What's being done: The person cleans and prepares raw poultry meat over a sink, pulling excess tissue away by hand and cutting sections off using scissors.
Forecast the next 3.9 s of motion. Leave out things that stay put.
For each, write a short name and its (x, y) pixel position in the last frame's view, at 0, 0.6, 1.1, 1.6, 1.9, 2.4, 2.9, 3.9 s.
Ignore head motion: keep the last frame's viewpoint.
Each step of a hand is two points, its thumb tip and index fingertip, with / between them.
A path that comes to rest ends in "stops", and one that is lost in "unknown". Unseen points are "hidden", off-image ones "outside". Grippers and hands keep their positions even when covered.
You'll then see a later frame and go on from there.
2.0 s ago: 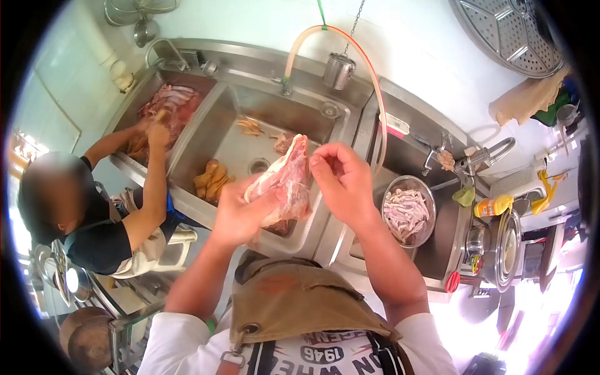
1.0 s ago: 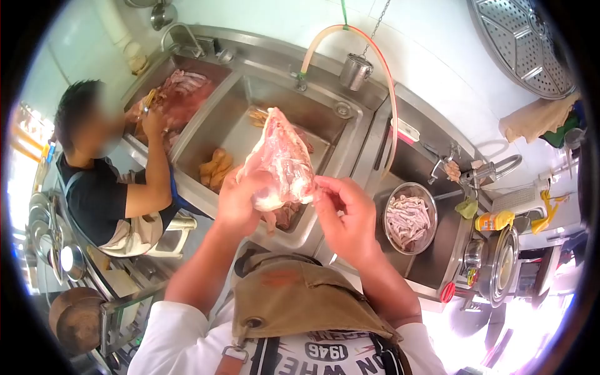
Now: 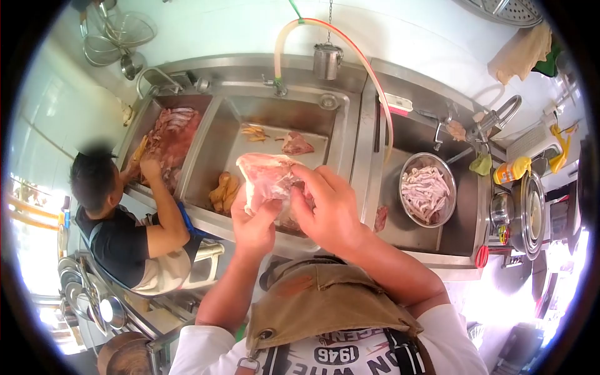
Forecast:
raw poultry leg quarter: (268, 178) (262, 175) (267, 178) (264, 176) (265, 178) (272, 175) (274, 169) (283, 159)
left hand: (275, 204)/(272, 172) (263, 198)/(260, 169) (268, 196)/(265, 170) (267, 196)/(265, 173) (268, 197)/(266, 172) (283, 194)/(278, 171) (276, 188)/(272, 173) (280, 176)/(277, 161)
right hand: (299, 193)/(298, 174) (298, 198)/(298, 180) (295, 193)/(295, 172) (297, 189)/(296, 167) (299, 196)/(294, 172) (286, 185)/(287, 172) (285, 183)/(285, 189) (300, 175)/(302, 184)

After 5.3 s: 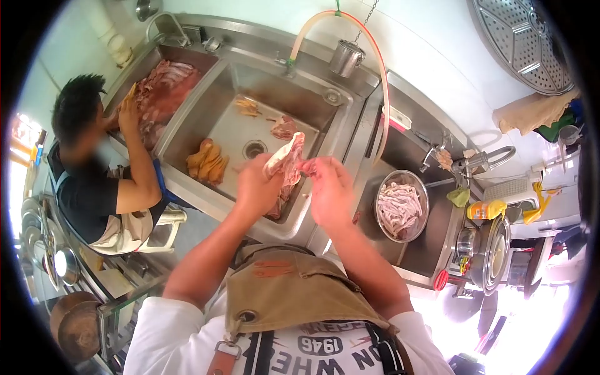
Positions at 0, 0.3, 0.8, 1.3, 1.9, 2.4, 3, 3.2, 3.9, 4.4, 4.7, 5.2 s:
left hand: (278, 173)/(277, 161) (282, 168)/(279, 153) (290, 173)/(288, 157) (289, 186)/(293, 163) (301, 178)/(297, 157) (288, 169)/(292, 157) (292, 175)/(296, 163) (298, 174)/(297, 162) (294, 169)/(294, 171) (295, 176)/(292, 157) (289, 177)/(288, 167) (279, 170)/(285, 152)
right hand: (319, 160)/(310, 167) (329, 156)/(324, 162) (316, 156)/(310, 159) (309, 156)/(306, 159) (295, 171)/(296, 169) (302, 156)/(309, 151) (301, 156)/(304, 161) (306, 162)/(311, 162) (305, 159)/(310, 159) (298, 168)/(299, 165) (308, 166)/(306, 163) (302, 161)/(307, 156)

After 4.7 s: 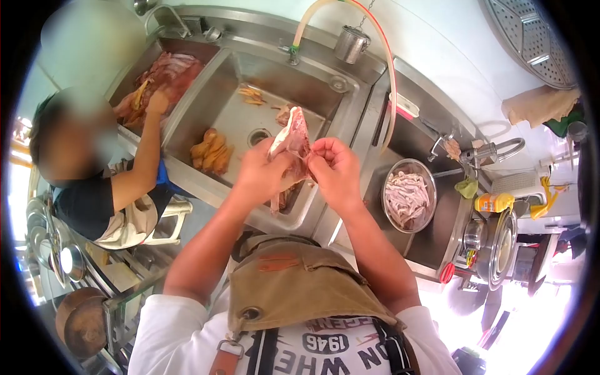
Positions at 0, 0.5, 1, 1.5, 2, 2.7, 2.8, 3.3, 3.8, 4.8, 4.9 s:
raw poultry leg quarter: (292, 143) (292, 146) (299, 153) (281, 149) (258, 137) (252, 146) (240, 145) (211, 140) (218, 128) (261, 115) (263, 114)
left hand: (292, 166)/(291, 155) (281, 159)/(287, 139) (288, 174)/(288, 150) (273, 171)/(272, 153) (251, 150)/(246, 135) (251, 150)/(248, 139) (243, 150)/(240, 149) (210, 142)/(213, 140) (218, 137)/(223, 127) (260, 123)/(264, 116) (261, 123)/(266, 114)
right hand: (312, 155)/(310, 151) (305, 149)/(310, 144) (306, 156)/(301, 158) (288, 154)/(287, 156) (266, 140)/(265, 145) (258, 122)/(254, 124) (261, 114)/(258, 116) (251, 126)/(252, 130) (229, 135)/(225, 126) (266, 132)/(271, 129) (268, 133)/(274, 129)

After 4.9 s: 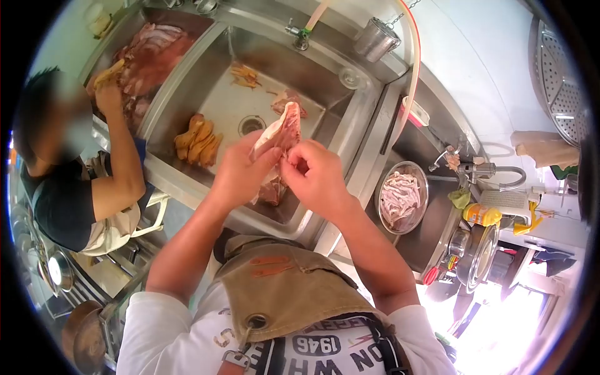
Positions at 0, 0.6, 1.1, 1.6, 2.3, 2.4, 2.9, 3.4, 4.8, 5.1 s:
raw poultry leg quarter: (280, 138) (280, 134) (275, 145) (267, 138) (194, 146) (194, 154) (189, 160) (195, 154) (216, 151) (216, 148)
left hand: (279, 152)/(282, 134) (275, 148)/(274, 130) (269, 146)/(272, 147) (260, 131)/(262, 133) (187, 141)/(195, 149) (187, 152)/(195, 156) (180, 160)/(190, 160) (184, 154)/(193, 151) (204, 155)/(212, 153) (205, 151)/(213, 150)
right hand: (286, 164)/(294, 160) (283, 164)/(289, 162) (279, 179)/(287, 175) (265, 196)/(264, 192) (262, 118)/(261, 119) (258, 116)/(258, 118) (247, 115)/(248, 116) (243, 119)/(248, 116) (261, 139)/(266, 140) (262, 138)/(266, 138)

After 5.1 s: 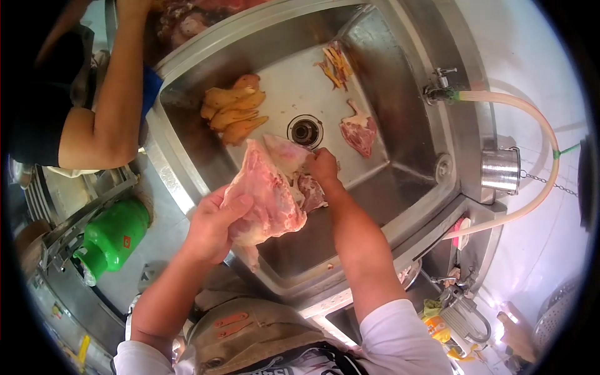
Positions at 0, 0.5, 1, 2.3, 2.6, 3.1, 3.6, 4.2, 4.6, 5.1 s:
raw poultry leg quarter: (265, 196) (259, 196) (266, 232) outside outside outside outside outside outside outside
left hand: (246, 197)/(257, 191) (239, 198)/(254, 193) (241, 232)/(262, 217) outside outside outside outside outside outside outside
right hand: (311, 155)/(315, 157) (312, 137)/(311, 138) (318, 194)/(321, 172) outside outside outside outside outside outside outside

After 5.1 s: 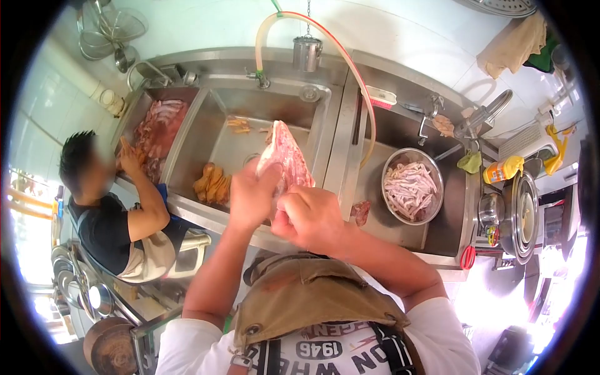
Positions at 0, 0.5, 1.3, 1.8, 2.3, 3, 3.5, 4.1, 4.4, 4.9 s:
raw poultry leg quarter: (286, 164) (278, 172) (276, 172) (246, 179) (275, 176) (300, 189) (322, 180) (314, 186) (299, 177) (275, 173)
red-handled scissors: (469, 251) (469, 251) (469, 251) (469, 251) (469, 251) (469, 251) (469, 251) (466, 254) (441, 229) (352, 194)
left hand: (276, 170)/(281, 166) (263, 168)/(272, 161) (260, 172)/(270, 166) (234, 163)/(246, 159) (261, 161)/(273, 163) (293, 174)/(301, 176) (316, 166)/(325, 175) (306, 163)/(308, 164) (291, 159)/(293, 156) (268, 162)/(273, 155)
right hand: (284, 210)/(288, 208) (339, 154)/(339, 153) (301, 156)/(300, 148) (297, 178)/(298, 168) (412, 204)/(412, 208) (396, 237)/(396, 235) (464, 241)/(464, 243) (466, 255)/(466, 256) (447, 235)/(438, 218) (350, 206)/(354, 180)

